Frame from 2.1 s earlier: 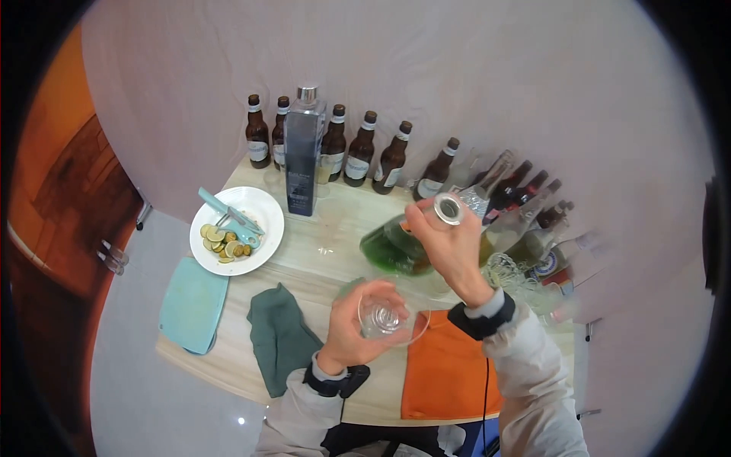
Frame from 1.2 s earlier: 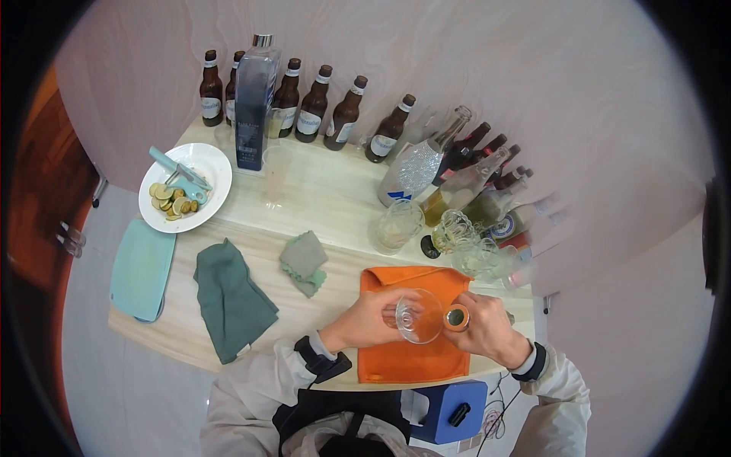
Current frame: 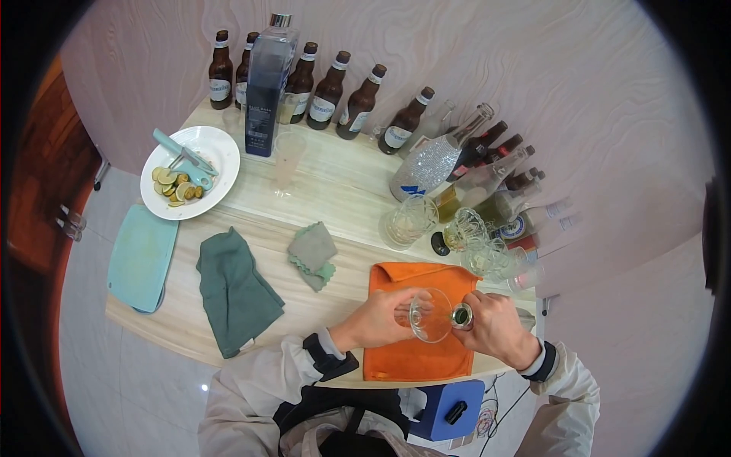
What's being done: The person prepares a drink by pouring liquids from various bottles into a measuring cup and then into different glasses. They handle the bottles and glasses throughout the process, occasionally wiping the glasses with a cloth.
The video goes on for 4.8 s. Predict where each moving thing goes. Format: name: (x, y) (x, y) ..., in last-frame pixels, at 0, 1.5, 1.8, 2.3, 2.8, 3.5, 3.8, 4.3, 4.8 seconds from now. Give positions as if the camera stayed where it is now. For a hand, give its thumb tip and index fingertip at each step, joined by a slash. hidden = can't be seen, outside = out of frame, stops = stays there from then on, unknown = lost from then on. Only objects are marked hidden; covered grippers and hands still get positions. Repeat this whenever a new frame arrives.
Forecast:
conical glass bottle of green liquid: (463, 316) (469, 324) (517, 282) (396, 149) (358, 155) stops
clear stemmed cocktail glass: (425, 314) (418, 305) (418, 315) (414, 311) (402, 292) (381, 267) (365, 216) (354, 191) (356, 191)
left hand: (423, 335)/(430, 297) (417, 334)/(425, 289) (415, 338)/(426, 300) (414, 331)/(424, 295) (407, 318)/(414, 276) (389, 290)/(387, 244) (368, 241)/(359, 200) (352, 203)/(343, 176) (336, 219)/(320, 180)
right hand: (458, 325)/(471, 313) (464, 320)/(477, 312) (542, 252)/(546, 251) (414, 102)/(418, 107) (363, 114)/(369, 122) (505, 307)/(506, 314) (497, 347)/(499, 348) stops

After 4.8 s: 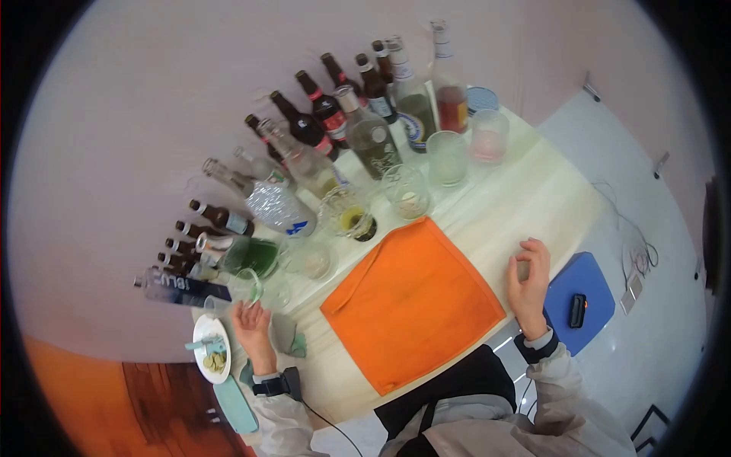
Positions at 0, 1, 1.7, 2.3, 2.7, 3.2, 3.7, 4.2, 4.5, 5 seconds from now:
clear plastic measuring cylinder: (218, 306) (203, 316) (350, 303) stops
textured glass tumbler: (489, 136) (489, 136) (489, 136) (486, 132) (482, 169) (362, 266) (352, 267) (339, 272) (331, 278) (327, 282)
left hand: (265, 313)/(240, 302) (213, 310)/(207, 311) (364, 311)/(342, 298) (370, 307)/(345, 297) (370, 304)/(349, 291) (363, 306)/(348, 288) stops
right hand: (513, 261)/(519, 260) (524, 255)/(517, 247) (517, 256)/(515, 241) (475, 144)/(492, 117) (463, 198)/(485, 142) (379, 287)/(346, 241) (382, 278)/(330, 250) (370, 272)/(325, 262) (361, 284)/(321, 283) (362, 286)/(319, 285)

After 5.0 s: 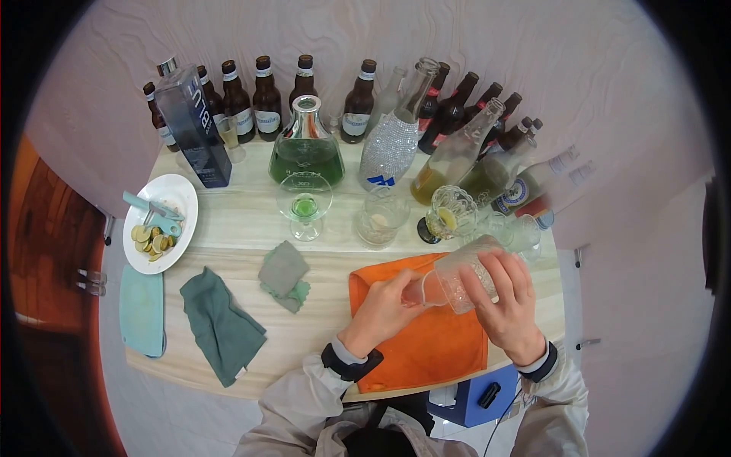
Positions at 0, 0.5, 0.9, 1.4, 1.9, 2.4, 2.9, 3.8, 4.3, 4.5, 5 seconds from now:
clear plastic measuring cylinder: (425, 290) (427, 290) (423, 290) (422, 290) (420, 291) (422, 291) (420, 295) (424, 289) (435, 303) (449, 315) (517, 337)
textured glass tumbler: (471, 274) (484, 287) (478, 310) (560, 250) (552, 239) stops
clear bottle of red liquid: (545, 199) (545, 199) (545, 199) (545, 199) (545, 199) (545, 199) (544, 200) (529, 292) (500, 278) (502, 276) (508, 277)
left hand: (429, 303)/(423, 277) (428, 304)/(421, 280) (426, 306)/(419, 280) (426, 304)/(416, 281) (425, 304)/(415, 282) (426, 305)/(416, 283) (423, 307)/(415, 282) (426, 307)/(423, 277) (436, 322)/(438, 292) (450, 333)/(452, 299) (504, 355)/(522, 308)
right hand: (482, 294)/(460, 271) (477, 312)/(497, 265) (484, 326)/(481, 295) (544, 252)/(565, 246) (532, 241)/(554, 236) (551, 238)/(579, 234) (566, 159)/(567, 168) (565, 246)/(558, 269) (504, 243)/(504, 256) (492, 277)/(508, 256) (492, 345)/(525, 317)

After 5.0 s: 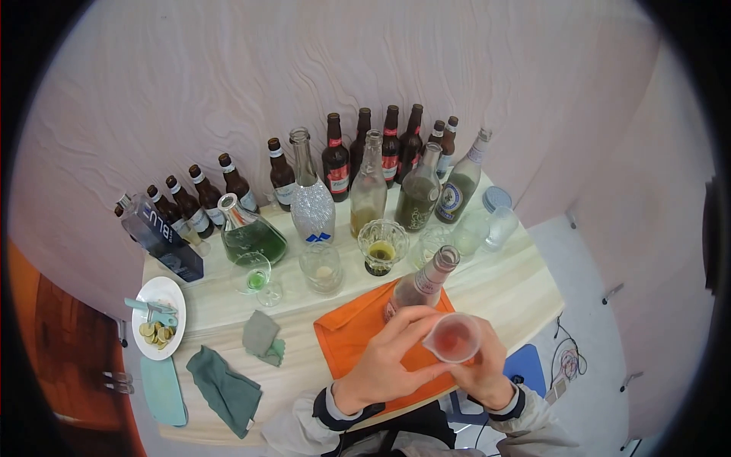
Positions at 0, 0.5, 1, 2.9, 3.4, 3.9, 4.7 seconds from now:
clear plastic measuring cylinder: (453, 340) (492, 240) (486, 234) (490, 226) (488, 224) (483, 228) (465, 240)
left hand: (442, 361)/(439, 315) (433, 314)/(415, 266) stops
right hand: (439, 354)/(456, 319) (496, 260)/(506, 221) (505, 248)/(503, 209) (512, 233)/(502, 199) (517, 235)/(500, 194) (503, 243)/(481, 204) (499, 244)/(469, 211)

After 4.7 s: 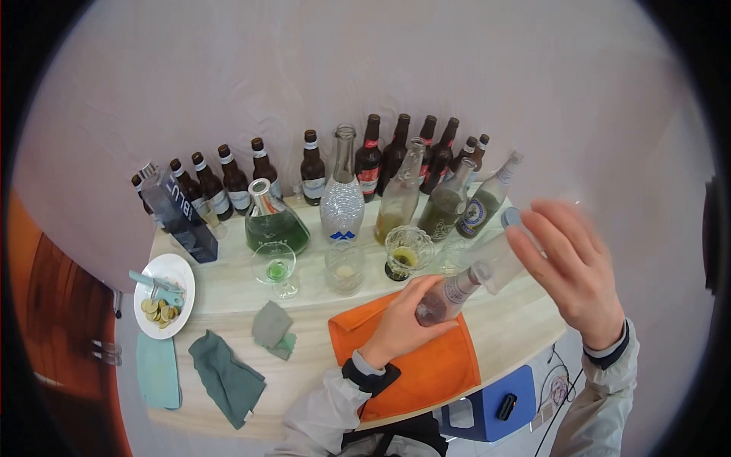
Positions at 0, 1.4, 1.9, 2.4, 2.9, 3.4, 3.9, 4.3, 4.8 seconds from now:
clear plastic measuring cylinder: (508, 256) (513, 248) (515, 248) (472, 343) (370, 342) stops
clear bottle of red liquid: (448, 297) (449, 296) (445, 299) (445, 300) (445, 300) (530, 318) (556, 186) (516, 206) (512, 206)
left hand: (453, 324)/(442, 275) (455, 326)/(444, 275) (455, 325)/(443, 274) (443, 354)/(425, 301) (393, 351)/(383, 335) (385, 349)/(373, 333) stops
right hand: (536, 262)/(517, 230) (541, 252)/(525, 216) (528, 267)/(532, 232) (458, 357)/(477, 332) (446, 326)/(473, 287) (543, 292)/(548, 294) (565, 148)/(567, 157) (526, 163)/(529, 175) (519, 171)/(522, 178)

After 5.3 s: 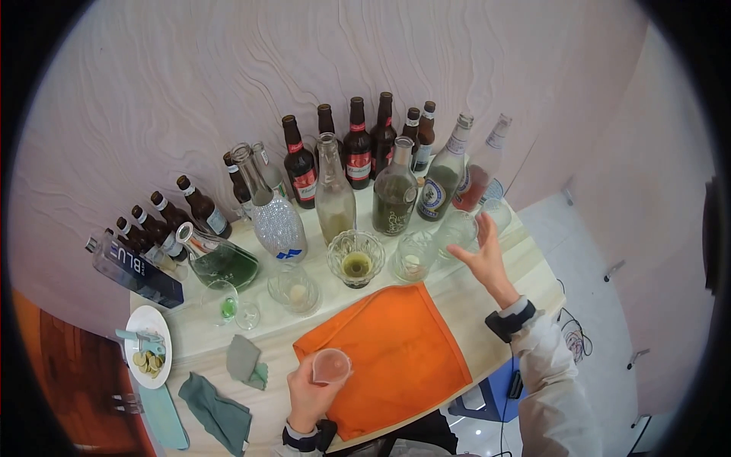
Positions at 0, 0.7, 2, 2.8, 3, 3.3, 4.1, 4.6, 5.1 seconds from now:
textured glass tumbler: (456, 235) (456, 270) (345, 342) (352, 339) (349, 341) (351, 346) (402, 348) (475, 265) (460, 234)
right hand: (451, 245)/(482, 210) (438, 295)/(470, 241) (365, 362)/(328, 360) (366, 364)/(335, 367) (363, 367)/(332, 365) (367, 366)/(332, 361) (418, 358)/(393, 327) (460, 287)/(481, 246) (445, 245)/(468, 220)

